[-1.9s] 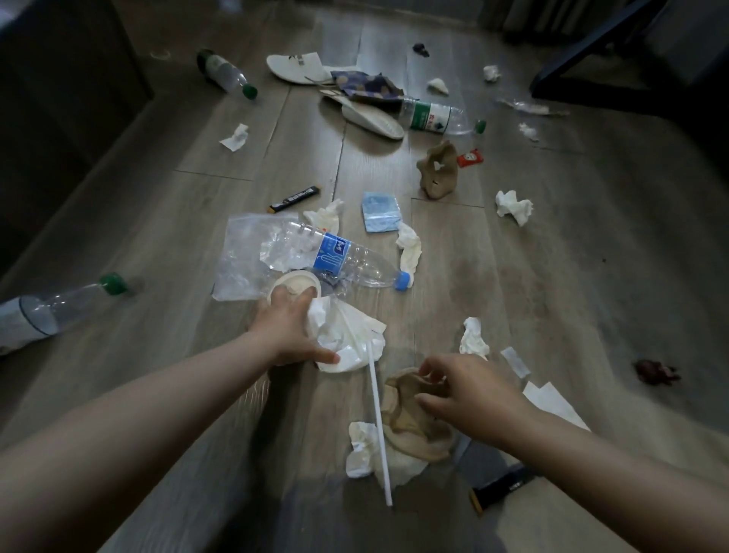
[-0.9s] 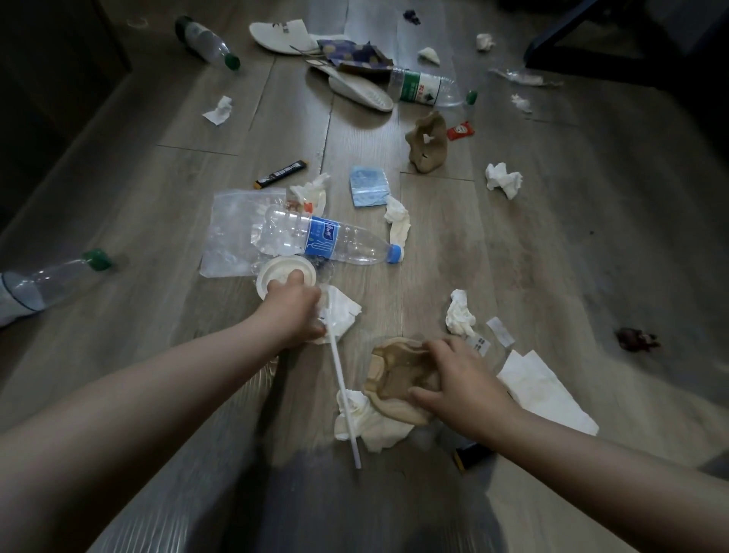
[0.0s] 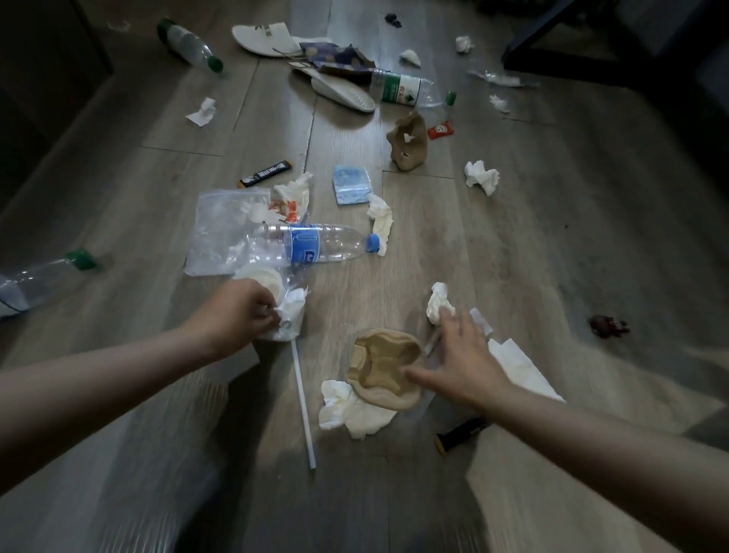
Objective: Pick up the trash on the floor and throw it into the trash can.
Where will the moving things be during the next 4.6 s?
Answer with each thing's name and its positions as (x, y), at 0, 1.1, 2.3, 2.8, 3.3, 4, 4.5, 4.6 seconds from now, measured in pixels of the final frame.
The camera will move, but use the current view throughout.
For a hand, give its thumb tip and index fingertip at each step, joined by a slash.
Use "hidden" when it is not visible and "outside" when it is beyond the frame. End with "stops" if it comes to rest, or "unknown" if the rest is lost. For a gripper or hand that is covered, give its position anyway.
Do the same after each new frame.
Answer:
white cup lid with crumpled wrapper: (277, 302) (241, 317) (222, 327) (225, 324) (228, 333) (261, 236) hidden hidden
brown cardboard cup holder: (385, 368) (353, 361) (334, 385) (322, 393) (325, 379) (413, 249) hidden hidden
stained white tissue: (352, 412) (352, 412) (352, 412) (318, 430) (320, 414) (367, 312) hidden hidden
small white tissue wad: (439, 302) (377, 308) (339, 329) (348, 351) (349, 351) hidden hidden hidden
left hand: (280, 316)/(273, 318) (245, 327)/(242, 327) (227, 335)/(224, 333) (229, 331)/(225, 329) (234, 339)/(232, 336) (266, 260)/(253, 269) unknown
right hand: (399, 369)/(440, 299) (319, 409)/(370, 311) (334, 386)/(336, 315) (318, 466)/(331, 337) (327, 418)/(331, 338) (394, 282)/(409, 214) unknown

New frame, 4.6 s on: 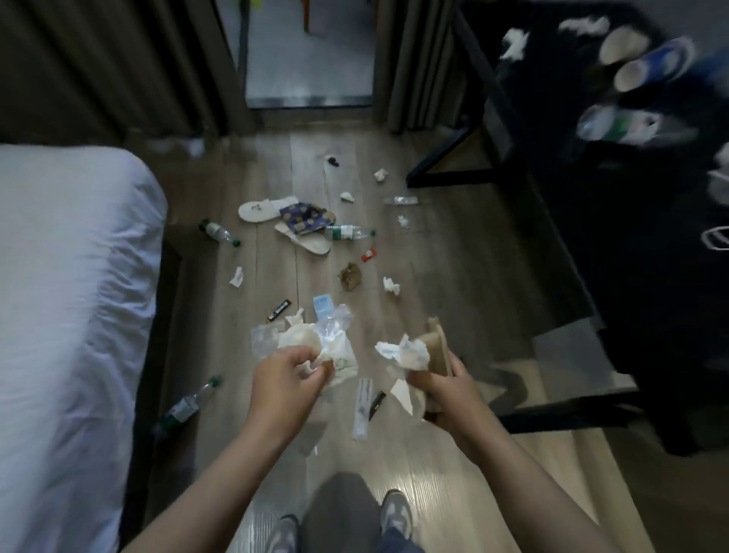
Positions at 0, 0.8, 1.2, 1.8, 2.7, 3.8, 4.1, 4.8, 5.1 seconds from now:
white cup lid with crumpled wrapper: (319, 343) outside hidden hidden hidden hidden hidden hidden hidden

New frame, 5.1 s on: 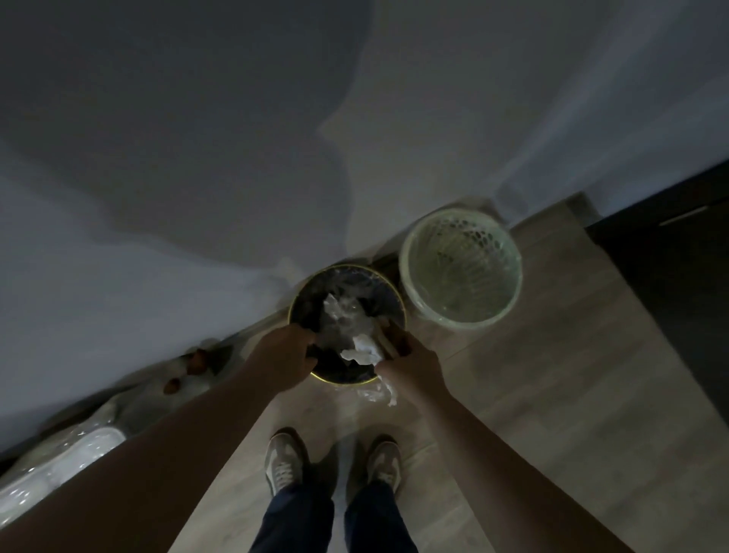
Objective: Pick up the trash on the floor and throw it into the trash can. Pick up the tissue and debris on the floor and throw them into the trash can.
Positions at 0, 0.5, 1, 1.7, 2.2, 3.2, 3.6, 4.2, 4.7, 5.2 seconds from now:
brown cardboard cup holder: (384, 340) (325, 317) (325, 317) hidden hidden hidden hidden hidden hidden hidden
stained white tissue: (364, 353) (330, 333) hidden hidden hidden hidden hidden hidden hidden hidden
left hand: (315, 350)/(314, 331) (258, 359)/(264, 337) outside/(87, 463) unknown
right hand: (378, 365)/(387, 328) (345, 365)/(355, 337) outside/(247, 436) unknown

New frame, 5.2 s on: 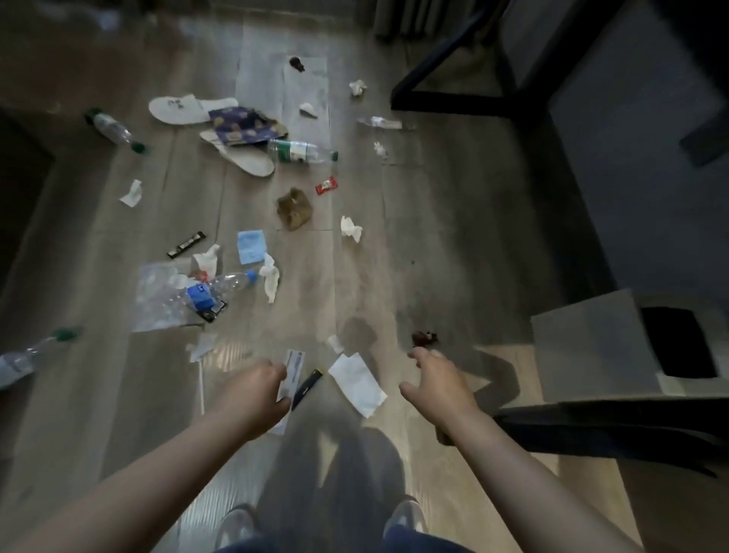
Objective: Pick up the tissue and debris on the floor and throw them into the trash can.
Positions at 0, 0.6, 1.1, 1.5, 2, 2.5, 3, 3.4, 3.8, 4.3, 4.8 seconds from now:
white straw: (202, 385) (202, 385) (202, 385) (202, 385) (202, 385) (202, 385) (202, 385) (202, 385) (201, 405) (258, 435) hidden
dark red toy figure: (424, 337) (424, 337) (420, 338) (346, 368) (346, 368) (346, 368) (346, 368) (346, 368) (346, 368) (346, 368) hidden
flat white napkin: (358, 384) (358, 384) (358, 384) (358, 384) (358, 384) (358, 384) (358, 384) (358, 384) (358, 384) (358, 384) (331, 391)
crumpled white tissue: (351, 229) (351, 229) (351, 229) (351, 229) (351, 229) (332, 259) (325, 333) (312, 352) (294, 385) (294, 385) (303, 384)
long twisted white tissue: (270, 277) (270, 277) (270, 277) (270, 277) (270, 277) (270, 279) (277, 295) (281, 372) (274, 377) (274, 377) (286, 374)
left hand: (292, 389)/(284, 378) (321, 371)/(317, 358) (319, 366)/(314, 352) (302, 346)/(297, 330) (274, 324)/(269, 311) (276, 299)/(265, 276) (280, 301)/(274, 297) (267, 371)/(258, 372) (238, 394)/(216, 376) (286, 399)/(260, 353) (292, 399)/(284, 360)
right hand: (402, 380)/(408, 349) (392, 360)/(398, 340) (411, 349)/(426, 331) (363, 343)/(363, 335) (339, 259)/(344, 233) (326, 278)/(330, 263) (332, 345)/(332, 342) (324, 353)/(320, 339) (318, 360)/(322, 320) (331, 391)/(330, 340) (334, 412)/(325, 352)

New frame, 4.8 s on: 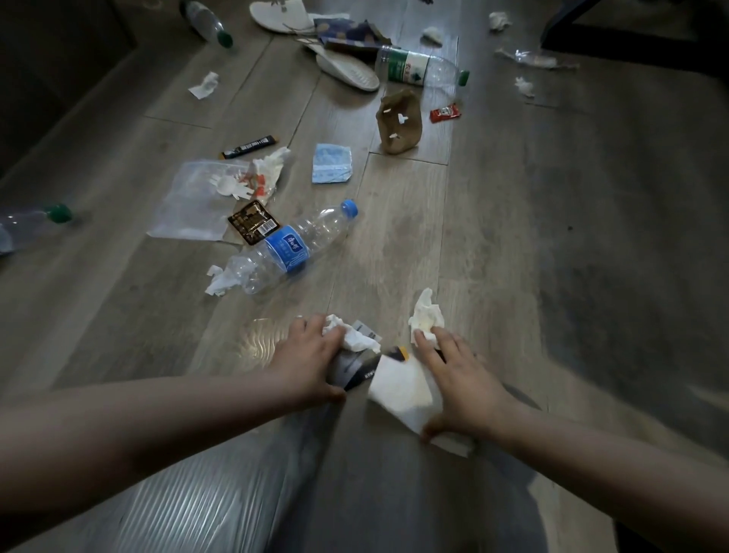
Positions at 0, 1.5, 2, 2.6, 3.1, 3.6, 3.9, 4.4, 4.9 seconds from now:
white straw: hidden (238, 429) (257, 431) hidden hidden hidden (204, 413) (153, 368) (178, 396)
flat white napkin: (412, 399) (412, 362) (433, 366) (400, 359) (417, 358) (457, 361) (431, 359) (380, 341) (404, 338)
long twisted white tissue: (351, 336) (334, 333) (309, 306) (268, 336) (335, 327) (365, 342) (296, 319) (173, 246) (200, 250)
black sachet with orange ends: (374, 366) (374, 366) (374, 366) (374, 366) (374, 366) (378, 344) (316, 323) (202, 247) (228, 247)
long translucent printed wrapper: (351, 359) (340, 321) (278, 393) (268, 357) (288, 397) (274, 400) (265, 402) (201, 328) (227, 331)
torn white tissue scrap: (221, 279) (221, 279) (221, 279) (221, 279) (221, 279) (221, 279) (221, 279) (221, 279) (245, 278)
left hand: (348, 392)/(346, 324) (324, 348)/(319, 328) (306, 337)/(300, 321) (254, 361)/(256, 333) (327, 351)/(334, 330) (345, 355)/(341, 343) (292, 352)/(295, 332) (206, 276)/(196, 268) (226, 283)/(219, 275)
right hand: (416, 438)/(418, 326) (410, 376)/(417, 349) (422, 382)/(428, 360) (390, 373)/(398, 349) (406, 374)/(412, 343) (448, 375)/(454, 347) (420, 373)/(424, 344) (362, 355)/(365, 326) (382, 347)/(387, 321)

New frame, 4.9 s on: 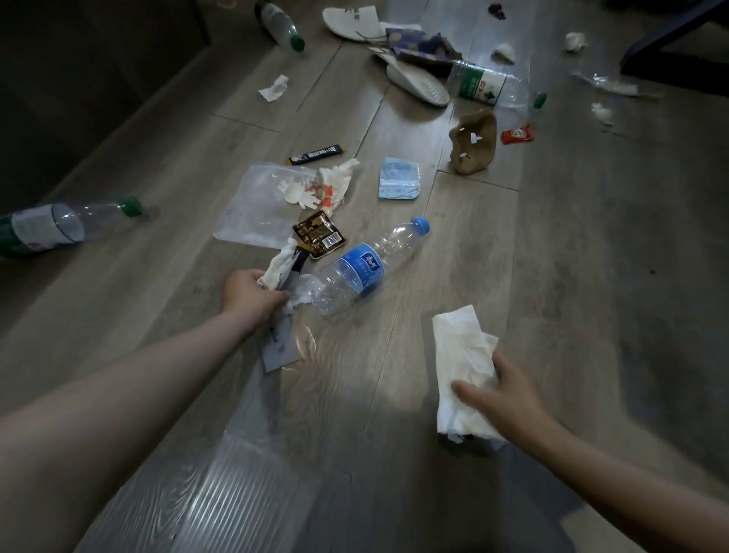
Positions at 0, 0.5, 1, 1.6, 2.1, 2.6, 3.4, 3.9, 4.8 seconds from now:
white straw: (224, 397) (254, 420) (277, 539) (260, 531) outside hidden hidden hidden hidden
flat white napkin: (467, 373) (492, 357) (588, 475) (492, 416) outside hidden hidden hidden hidden
long twisted white tissue: (278, 265) (228, 274) (331, 352) (300, 339) (313, 318) hidden hidden hidden hidden
black sachet with orange ends: (298, 260) (255, 255) (378, 329) (352, 318) (412, 254) hidden hidden hidden hidden
long translucent printed wrapper: (278, 341) (259, 361) (354, 469) (328, 453) (382, 518) hidden hidden hidden hidden
torn white tissue scrap: (303, 290) (267, 312) (371, 399) (346, 386) (400, 379) hidden hidden hidden hidden
left hand: (290, 296)/(283, 287) (259, 306)/(247, 307) (355, 397)/(352, 393) (329, 380)/(326, 380) (368, 384)/(361, 391) unknown
right hand: (454, 385)/(461, 357) (478, 369)/(486, 351) (578, 489)/(575, 469) (489, 419)/(493, 428) outside unknown

